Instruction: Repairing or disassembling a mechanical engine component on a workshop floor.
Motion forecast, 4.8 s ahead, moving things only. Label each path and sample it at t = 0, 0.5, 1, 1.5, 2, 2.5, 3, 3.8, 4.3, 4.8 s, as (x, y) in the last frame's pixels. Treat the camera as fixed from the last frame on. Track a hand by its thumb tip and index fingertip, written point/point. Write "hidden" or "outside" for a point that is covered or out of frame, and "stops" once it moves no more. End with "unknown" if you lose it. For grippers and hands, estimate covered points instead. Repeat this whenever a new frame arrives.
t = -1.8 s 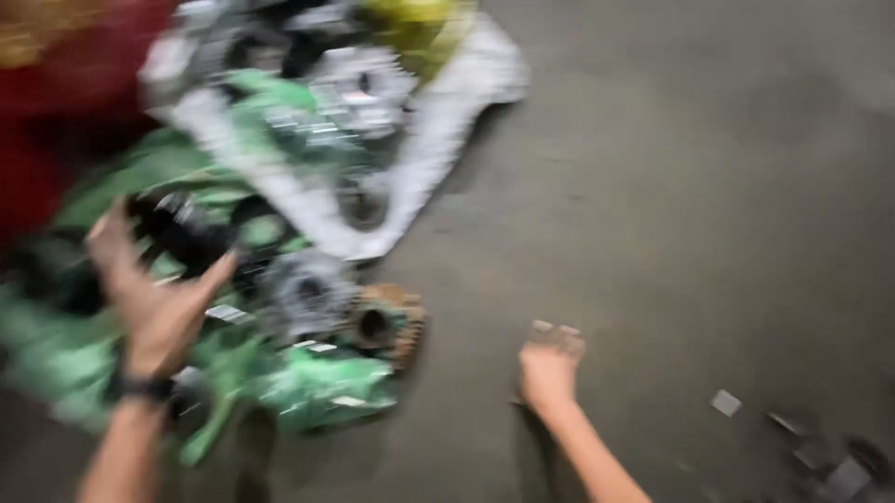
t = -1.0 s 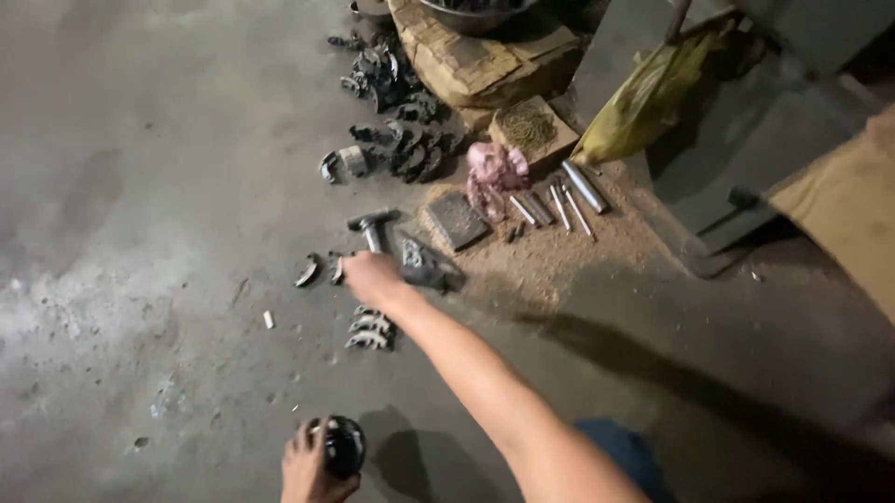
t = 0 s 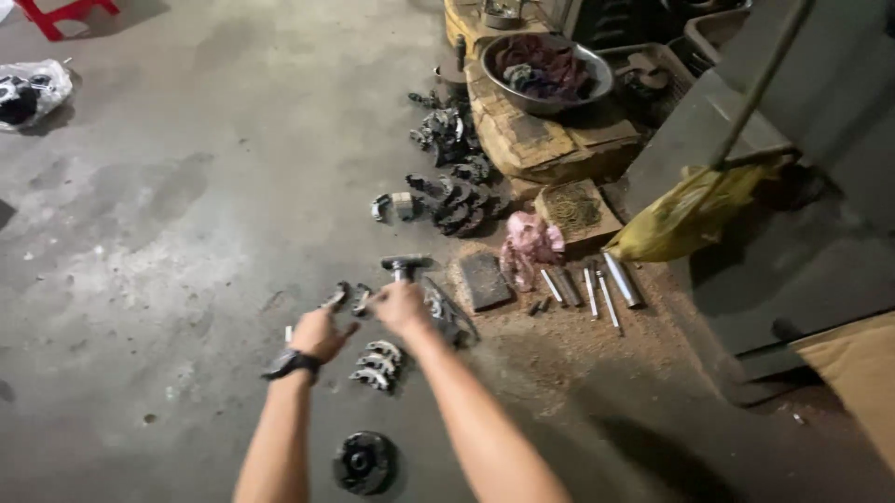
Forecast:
round black clutch assembly: (364, 462) (364, 462) (364, 462) (366, 443) (350, 423) (350, 419) (343, 404) (336, 394) (339, 393) (349, 388)
pick tool with thick black handle: (453, 333) (453, 333) (448, 315) (416, 425) (385, 415) (356, 405) (364, 410) (346, 419) (346, 418) hidden
left hand: (357, 327)/(339, 300) (360, 300)/(357, 294) (245, 351)/(237, 343) (346, 471)/(331, 410) (358, 429)/(313, 408) (343, 452)/(321, 402) (341, 428)/(304, 385) (324, 429)/(292, 392) (325, 424)/(299, 385) (323, 420)/(307, 377)
right hand: (366, 304)/(378, 301) (444, 276)/(446, 266) (438, 334)/(434, 310) (410, 434)/(407, 418) (374, 419)/(373, 401) (347, 407)/(341, 396) (356, 414)/(347, 399) (338, 426)/(326, 412) (340, 423)/(328, 412) (350, 407)/(335, 410)

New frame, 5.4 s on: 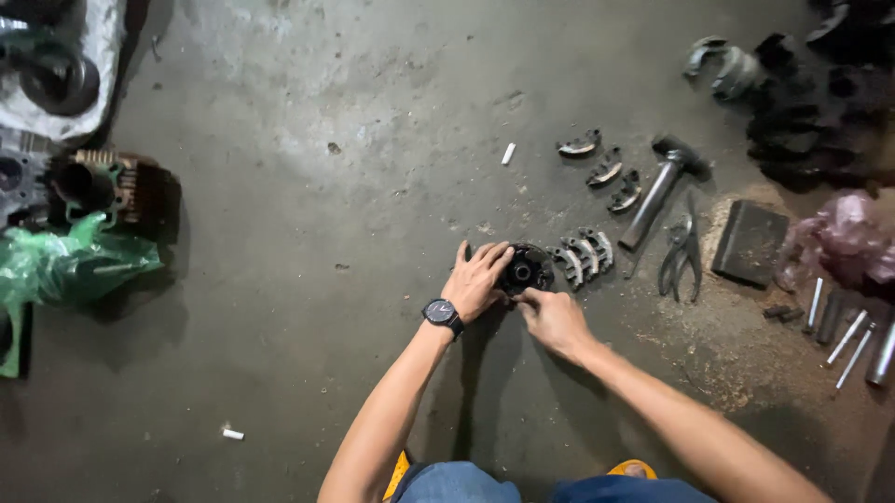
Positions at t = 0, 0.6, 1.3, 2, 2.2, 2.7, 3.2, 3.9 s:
pick tool with thick black handle: hidden (606, 357) (595, 352) (590, 329) (595, 332) (605, 366) (564, 325) (552, 316)
small black retaining clip: hidden hidden hidden hidden (434, 229) (444, 241) (454, 254) (454, 254)
left hand: (497, 298)/(510, 248) (501, 308)/(509, 299) (482, 294)/(487, 281) (453, 263)/(455, 255) (431, 243)/(433, 241) (548, 306)/(518, 242) (520, 309)/(512, 242) (515, 304)/(518, 243)
right hand: (523, 306)/(520, 298) (550, 337)/(556, 338) (549, 336)/(547, 339) (540, 311)/(538, 311) (542, 312)/(539, 310) (556, 341)/(556, 340) (557, 325)/(557, 309) (548, 322)/(546, 302)

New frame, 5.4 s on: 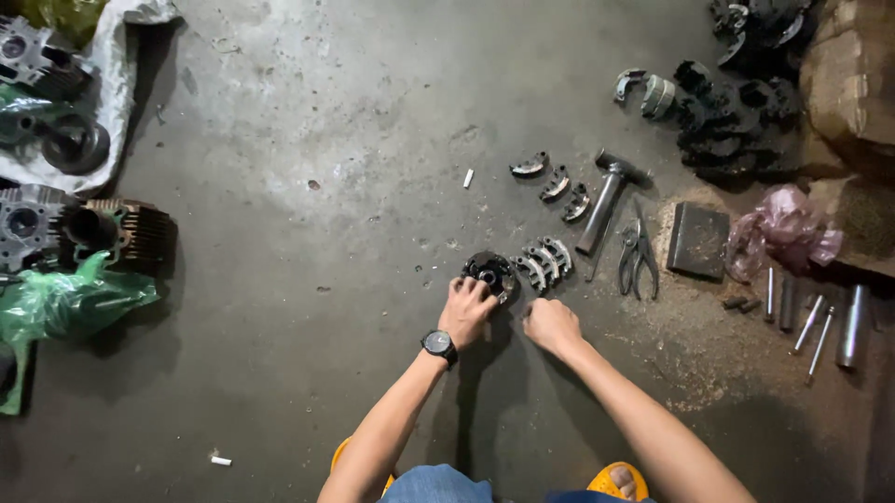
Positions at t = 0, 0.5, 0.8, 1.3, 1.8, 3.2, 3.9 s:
pick tool with thick black handle: hidden hidden hidden hidden (537, 321) hidden (521, 309)
left hand: (486, 313)/(492, 300) (444, 289)/(446, 279) (417, 277)/(418, 271) (509, 295)/(468, 249) (485, 316)/(475, 253) (485, 311)/(478, 264) (482, 306)/(484, 283)
right hand: (529, 319)/(528, 316) (533, 316)/(533, 315) (532, 316)/(533, 316) (528, 322)/(532, 323) (526, 325)/(529, 315) (517, 319)/(503, 310) (516, 309)/(515, 309)

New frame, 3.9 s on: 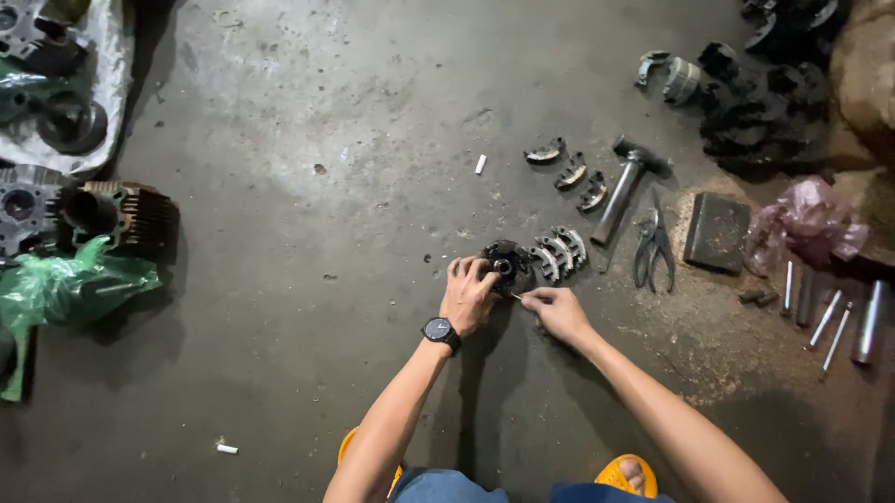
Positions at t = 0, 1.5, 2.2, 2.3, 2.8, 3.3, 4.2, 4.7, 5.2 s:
pick tool with thick black handle: (533, 302) (616, 321) stops
needle-nose pliers: (657, 245) (660, 237) (693, 229) (632, 260) (533, 310) (525, 296) (560, 326) (537, 306) (529, 294)
left hand: (493, 298)/(496, 275) (442, 286)/(439, 267) (499, 311)/(507, 242) (494, 318)/(501, 245) (505, 305)/(481, 249) (506, 305)/(482, 248) (481, 311)/(498, 246) (504, 302)/(487, 241) (504, 303)/(487, 242)
right hand: (527, 301)/(526, 301) (661, 242)/(665, 240) (703, 227)/(702, 218) (622, 269)/(618, 266) (539, 326)/(543, 325) (541, 305)/(545, 306) (555, 336)/(553, 341) (546, 322)/(547, 318) (538, 304)/(543, 307)

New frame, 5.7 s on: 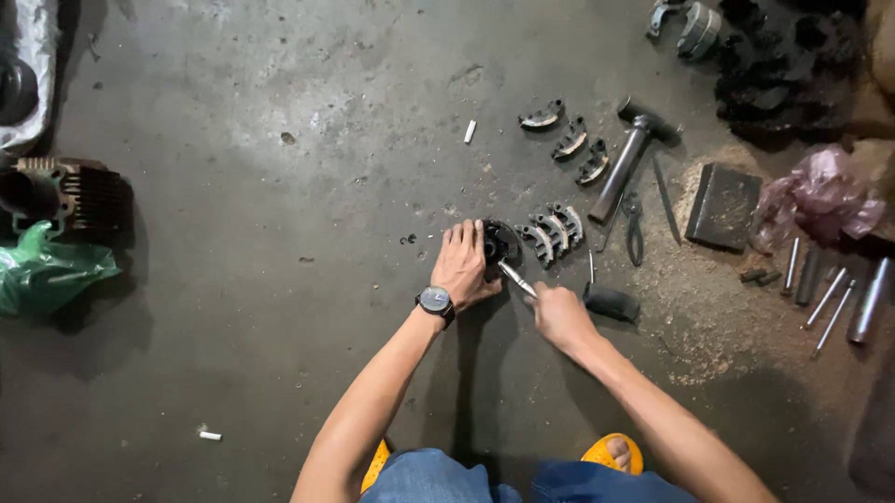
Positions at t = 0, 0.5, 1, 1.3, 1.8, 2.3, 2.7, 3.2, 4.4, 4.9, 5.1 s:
round black clutch assembly: (494, 247) (484, 255) (493, 252) (494, 248) (495, 249) (495, 265) (489, 277) (484, 274) stops
needle-nose pliers: (522, 282) (553, 312) (529, 292) (521, 281) (511, 277) (551, 295) (649, 235) stops
dark curved clutch shoe: hidden hidden hidden hidden hidden hidden hidden hidden (483, 260) (390, 265) (374, 261)
small black clutch spring: hidden hidden hidden hidden hidden hidden hidden hidden hidden (428, 243) (410, 229)
left hand: (497, 284)/(475, 221) (466, 288)/(482, 218) (495, 295)/(478, 222) (495, 285)/(475, 221) (495, 284)/(476, 222) (493, 296)/(478, 235) (489, 308)/(471, 247) (495, 307)/(465, 251) (486, 275)/(480, 260) (392, 271)/(384, 262) (396, 284)/(391, 264)
right hand: (534, 299)/(534, 297) (547, 326)/(544, 331) (538, 308)/(540, 305) (535, 294)/(538, 297) (527, 298)/(530, 300) (557, 314)/(547, 315) (587, 253)/(602, 236) (503, 253)/(523, 241) (500, 255)/(495, 246) (433, 251)/(428, 241) (432, 235)/(419, 222)

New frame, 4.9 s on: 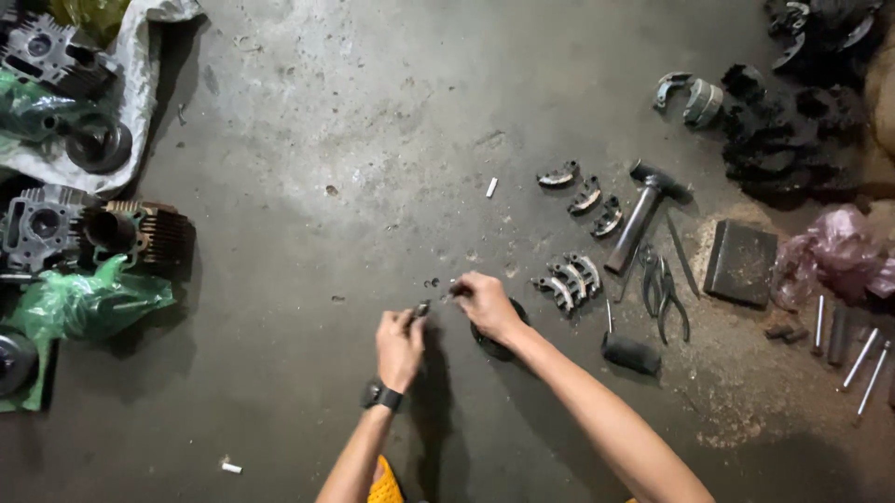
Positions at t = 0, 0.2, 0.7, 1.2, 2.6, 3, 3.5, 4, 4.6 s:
dark curved clutch shoe: (415, 313) (401, 308) (397, 321) stops
small black clutch spring: (452, 293) (436, 280) (428, 302) stops
left hand: (417, 318)/(410, 310) (420, 331)/(416, 311) (501, 341)/(504, 322) (504, 334)/(497, 322) (498, 332)/(502, 317) (497, 335)/(504, 319) (497, 338)/(505, 323) (506, 337)/(508, 327) (508, 340)/(513, 328)
right hand: (456, 301)/(452, 292) (456, 286)/(444, 274) (534, 305)/(533, 295) (502, 305)/(518, 283) (522, 344)/(523, 318) (524, 347)/(527, 324) (528, 353)/(520, 329) (530, 351)/(527, 330) (531, 353)/(530, 331)

